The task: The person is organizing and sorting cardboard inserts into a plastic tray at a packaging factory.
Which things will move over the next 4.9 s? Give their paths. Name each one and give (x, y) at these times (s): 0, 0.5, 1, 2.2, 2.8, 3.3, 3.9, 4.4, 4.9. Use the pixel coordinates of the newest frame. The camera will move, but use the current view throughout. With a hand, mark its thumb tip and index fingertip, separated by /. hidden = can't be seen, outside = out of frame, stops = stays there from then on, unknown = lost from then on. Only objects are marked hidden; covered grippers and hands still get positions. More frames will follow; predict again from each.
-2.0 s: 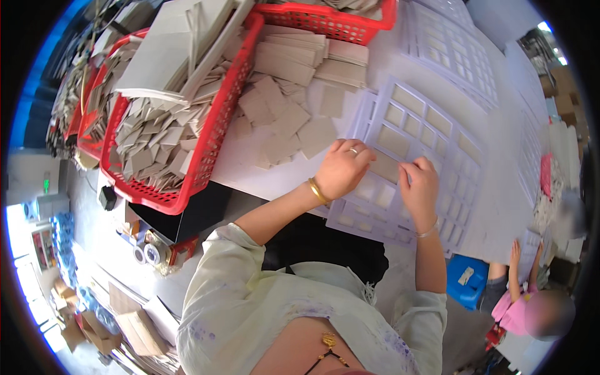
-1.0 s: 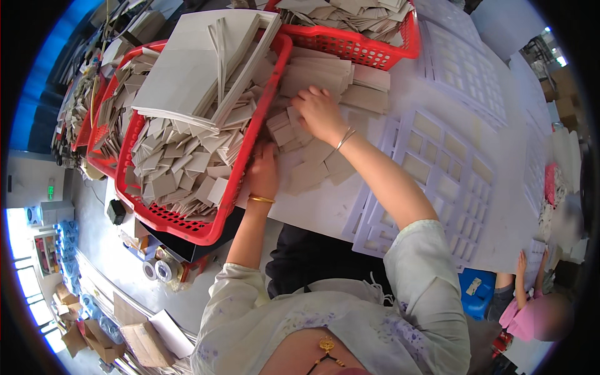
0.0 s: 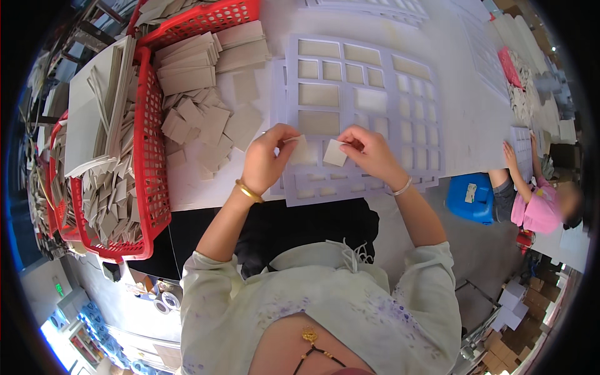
lavender plastic compartment tray: (364, 111) (364, 111) (364, 111) (364, 111) (364, 111) (364, 111) (360, 108) (425, 104) (473, 129)
small cardboard insert: (336, 153) (334, 154) (344, 140) (303, 116) (386, 132) (351, 161) (297, 168) (270, 154) (306, 149)
small cardboard insert: (297, 149) (310, 154) (312, 154) (309, 152) (309, 152) (309, 152) (309, 152) (309, 152) hidden
small cardboard insert: hidden hidden hidden (220, 157) (330, 154) (329, 153) (328, 152) (328, 152) hidden
left hand: (291, 144)/(292, 134) (305, 144)/(309, 138) (302, 149)/(308, 146) (230, 150)/(227, 145) (326, 142)/(326, 140) (337, 152)/(335, 144) (291, 162)/(285, 162) (264, 150)/(258, 152) (299, 146)/(292, 144)
right hand: (345, 147)/(344, 142) (339, 146)/(336, 141) (352, 134)/(351, 128) (320, 118)/(318, 98) (396, 135)/(398, 117) (362, 157)/(363, 140) (439, 164)/(444, 159) (503, 158)/(500, 153) (496, 126)/(498, 122)

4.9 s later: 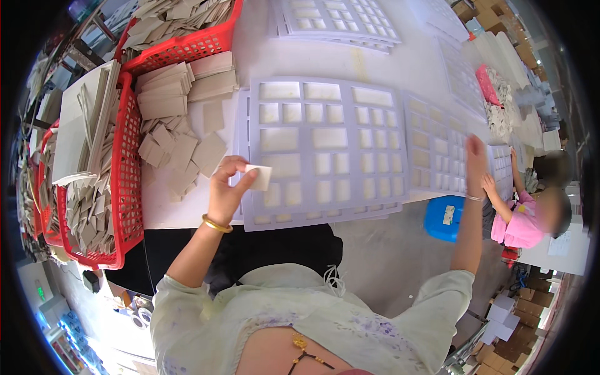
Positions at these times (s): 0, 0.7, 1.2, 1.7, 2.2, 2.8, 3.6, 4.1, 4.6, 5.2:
lavender plastic compartment tray: (442, 150) (500, 171) stops
small cardboard insert: (259, 177) (272, 112) stops
oblong cardboard insert: hidden hidden hidden hidden hidden (191, 11) (247, 151) (325, 139) (339, 84) (319, 95)
oblong cardboard insert: hidden hidden hidden hidden hidden hidden hidden (289, 144) (289, 76) (281, 75)
left hand: (255, 174)/(248, 173) (217, 175)/(210, 164) (189, 193)/(180, 183) (177, 134)/(171, 123) (193, 174)/(188, 165) (188, 174)/(182, 167) (212, 152)/(211, 140) (277, 137)/(276, 129) (266, 62)/(270, 62) (260, 60)/(266, 58)
right hand: (467, 144)/(470, 141) (281, 105)/(280, 103) (278, 111)/(278, 107) (238, 73)/(236, 72) (216, 3)/(216, 4) (211, 4)/(212, 3) (276, 137)/(280, 133) (354, 140)/(356, 139) (357, 86)/(355, 82) (336, 89)/(334, 87)

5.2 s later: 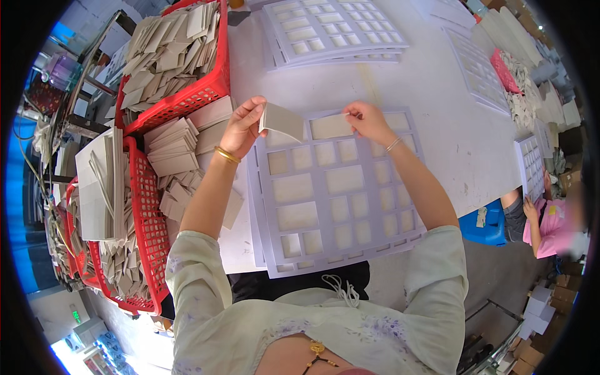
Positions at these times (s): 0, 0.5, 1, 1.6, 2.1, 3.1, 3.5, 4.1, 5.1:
oblong cardboard insert: (283, 122) (282, 135) (285, 132) (282, 136) stops
oblong cardboard piece: hidden hidden (204, 227) (154, 368) (171, 331) hidden hidden hidden hidden
long cardboard strip: hidden hidden hidden hidden hidden (171, 171) (179, 158) (404, 98) (386, 121)
left hand: (258, 106)/(265, 102) (257, 116)/(264, 112) (206, 227)/(205, 224) (141, 357)/(139, 355) (167, 331)/(167, 332) (172, 310)/(165, 313) (200, 316)/(197, 314) (328, 140)/(328, 127) (323, 136)/(340, 131)
right hand: (348, 117)/(346, 114) (297, 133)/(296, 133) (301, 122)/(302, 116) (311, 116)/(301, 112) (297, 96)/(289, 94) (203, 158)/(200, 155) (213, 144)/(212, 138) (431, 101)/(428, 97) (397, 110)/(395, 109)

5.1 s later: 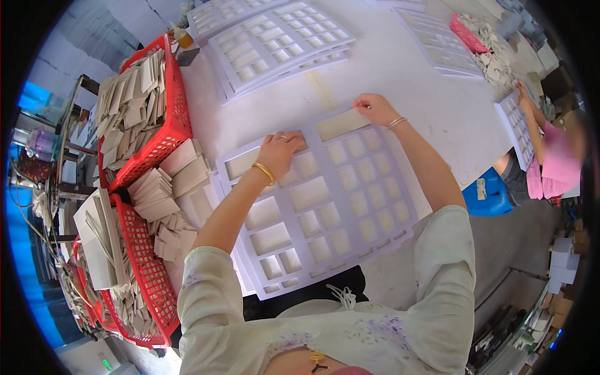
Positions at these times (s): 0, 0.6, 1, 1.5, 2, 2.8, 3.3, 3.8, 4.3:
oblong cardboard insert: (296, 143) (287, 151) stops
long cardboard strip: (343, 124) (340, 126) (345, 136) stops
small cardboard insert: hidden hidden hidden hidden hidden (130, 305) (123, 306) (118, 298) (259, 187)
small cardboard insert: hidden hidden hidden hidden hidden hidden (132, 308) (283, 161) (288, 177)
left hand: (285, 154)/(301, 145) (280, 166)/(296, 157) (243, 257)/(254, 250) (264, 283)/(256, 269) (194, 318)/(188, 317) (127, 306)/(126, 305) (119, 309)/(117, 308) (115, 304)/(111, 301) (249, 185)/(248, 180)
right hand: (357, 108)/(355, 107) (362, 113)/(360, 108) (364, 119)/(356, 118) (390, 120)/(394, 114) (390, 110)/(391, 97) (164, 305)/(163, 302) (145, 311)/(142, 307) (287, 161)/(288, 149) (293, 171)/(287, 164)

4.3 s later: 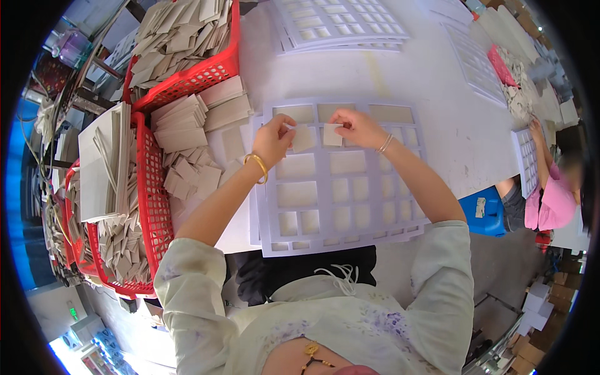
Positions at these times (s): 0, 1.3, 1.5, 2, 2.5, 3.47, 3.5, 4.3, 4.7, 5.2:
small cardboard insert: hidden hidden hidden (106, 250) (222, 213) (354, 137) stops
rectangular cardboard insert: hidden hidden hidden hidden hidden (208, 183) (208, 183) (212, 180) (207, 181) (294, 195)
rectangular cardboard insert: hidden hidden hidden hidden hidden (234, 183) (234, 183) (234, 183) (234, 172) (312, 157)
left hand: (294, 133)/(293, 128) (165, 229)/(160, 222) (120, 240)/(115, 238) (104, 255)/(101, 253) (216, 214)/(210, 212) (256, 225)/(250, 214) (256, 226)/(250, 214) (214, 193)/(201, 184) (205, 190)/(200, 189) (279, 192)/(279, 186)
right hand: (336, 132)/(332, 124) (333, 138)/(324, 138) (332, 136)/(322, 135) (326, 138)/(325, 140) (243, 209)/(241, 195) (363, 130)/(361, 126) (361, 130)/(359, 126) (248, 172)/(239, 162) (245, 166)/(244, 159) (328, 150)/(327, 145)

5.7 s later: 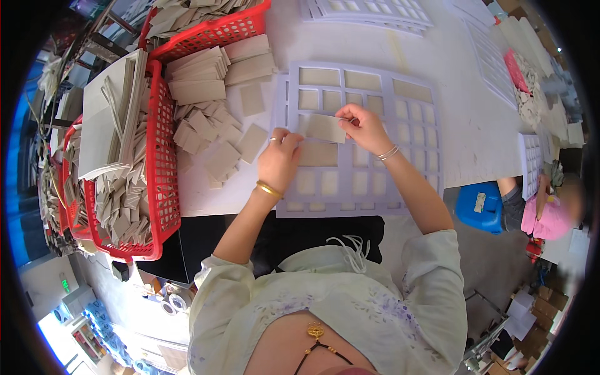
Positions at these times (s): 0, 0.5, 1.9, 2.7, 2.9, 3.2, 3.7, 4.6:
small cardboard insert: hidden hidden (222, 136) (328, 183) (328, 185) (328, 185) (325, 183) (322, 181)
left hand: (297, 148)/(299, 144) (300, 168)/(309, 162) (203, 130)/(203, 127) (292, 177)/(292, 175) (296, 175)/(296, 171) (299, 175)/(298, 173) (296, 188)/(303, 182) (258, 190)/(273, 171)
right hand: (340, 121)/(338, 116) (333, 119)/(330, 115) (216, 129)/(216, 121) (336, 177)/(337, 174) (337, 178)/(338, 174) (336, 179)/(338, 175) (335, 188)/(334, 186) (443, 191)/(449, 185)

